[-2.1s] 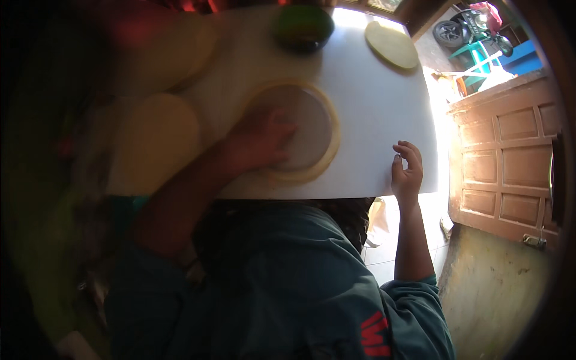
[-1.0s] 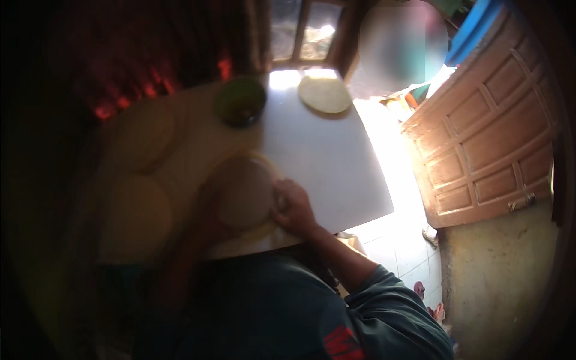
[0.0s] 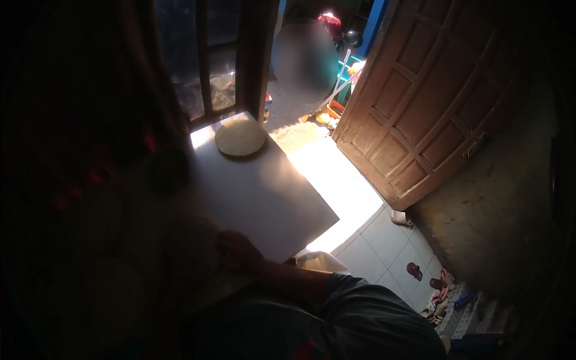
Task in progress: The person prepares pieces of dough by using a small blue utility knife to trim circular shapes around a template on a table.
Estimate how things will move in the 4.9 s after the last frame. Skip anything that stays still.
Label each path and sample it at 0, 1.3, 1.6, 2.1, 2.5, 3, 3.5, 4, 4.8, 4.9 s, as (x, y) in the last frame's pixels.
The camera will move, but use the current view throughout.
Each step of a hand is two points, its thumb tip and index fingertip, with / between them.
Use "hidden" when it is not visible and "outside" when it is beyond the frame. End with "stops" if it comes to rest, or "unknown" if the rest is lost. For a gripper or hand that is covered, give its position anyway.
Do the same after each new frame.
left hand: (205, 268)/(194, 244) (212, 257)/(209, 244) (218, 259)/(208, 242) (224, 254)/(212, 238) (226, 262)/(206, 241) (226, 266)/(207, 244) (225, 270)/(204, 247) (225, 267)/(205, 246) (224, 272)/(204, 250) (222, 273)/(202, 250)
right hand: (222, 259)/(217, 243) (180, 282)/(172, 272) (175, 305)/(171, 296) (193, 314)/(182, 311) outside outside/(190, 359) (276, 307)/(256, 292) (273, 300)/(266, 290) (267, 287)/(269, 282) (261, 288)/(266, 284)

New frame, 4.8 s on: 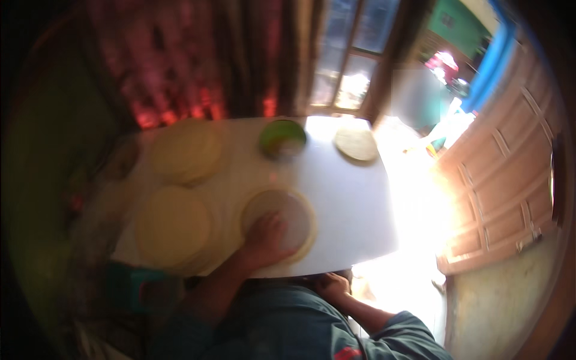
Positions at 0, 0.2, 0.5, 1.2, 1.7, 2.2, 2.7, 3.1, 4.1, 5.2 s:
red utility knife: hidden hidden hidden hidden (152, 232) (148, 219) (238, 181) (340, 192) hidden hidden
left hand: (293, 250)/(285, 223) (290, 251)/(283, 222) (284, 248)/(283, 220) (289, 251)/(281, 223) (295, 225)/(284, 213) (295, 245)/(294, 224) (295, 256)/(286, 227) (300, 255)/(290, 229) (295, 277)/(296, 252) (303, 264)/(297, 232)
right hand: (315, 281)/(318, 278) (311, 281)/(315, 278) (310, 282)/(313, 280) (313, 282)/(315, 280) (267, 273)/(263, 261) (159, 231)/(164, 221) (240, 193)/(243, 185) (346, 189)/(339, 179) (247, 244)/(246, 242) (233, 229)/(230, 219)

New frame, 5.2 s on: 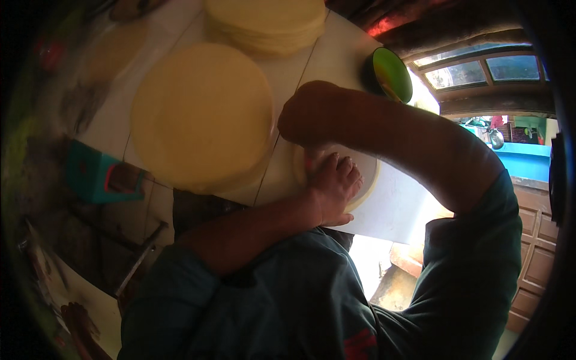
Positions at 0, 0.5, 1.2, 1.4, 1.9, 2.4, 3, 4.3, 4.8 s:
red utility knife: hidden (322, 118) (339, 116) (343, 112) (357, 111) (380, 129) (391, 171) (351, 222) (345, 219)
left hand: (349, 215)/(357, 177) (348, 210)/(360, 178) (350, 205)/(360, 177) (349, 203)/(359, 177) (347, 205)/(359, 179) (345, 204)/(358, 178) (333, 178)/(346, 164) (334, 183)/(347, 167) (335, 183)/(350, 168)
right hand: (315, 151)/(315, 136) (335, 111)/(331, 100) (362, 120)/(337, 120) (361, 116)/(339, 116) (373, 116)/(354, 114) (393, 135)/(373, 127) (396, 192)/(385, 164) (352, 217)/(344, 212) (346, 213)/(339, 210)

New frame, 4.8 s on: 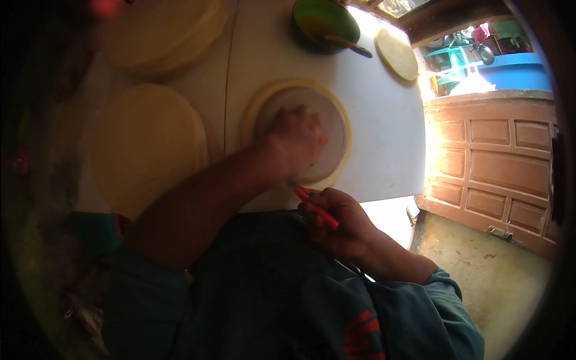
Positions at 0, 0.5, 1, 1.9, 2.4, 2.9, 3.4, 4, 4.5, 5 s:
red utility knife: (313, 204) (305, 199) (382, 178) (389, 150) stops
ring of dough trimmings: hidden hidden (347, 148) (337, 129) (342, 103) (493, 245) (410, 226) (376, 217) (376, 217) hidden
thin dough strip: hidden hidden hidden hidden hidden hidden hidden (215, 118) (394, 233) (376, 192)
left hand: (307, 160)/(319, 138) (305, 157)/(319, 134) (304, 158)/(321, 132) (298, 154)/(318, 128) (300, 153)/(318, 129) (261, 147)/(241, 109) (229, 120)/(216, 94) (209, 93)/(202, 71) (398, 229)/(416, 209) (279, 178)/(282, 149)
right hand: (316, 196)/(309, 194) (302, 184)/(294, 185) (380, 194)/(380, 165) (334, 110)/(338, 110) (343, 104)/(347, 94) (504, 250)/(514, 219) (424, 227)/(425, 223) (370, 223)/(370, 218) (380, 251)/(382, 214) (398, 193)/(390, 182)

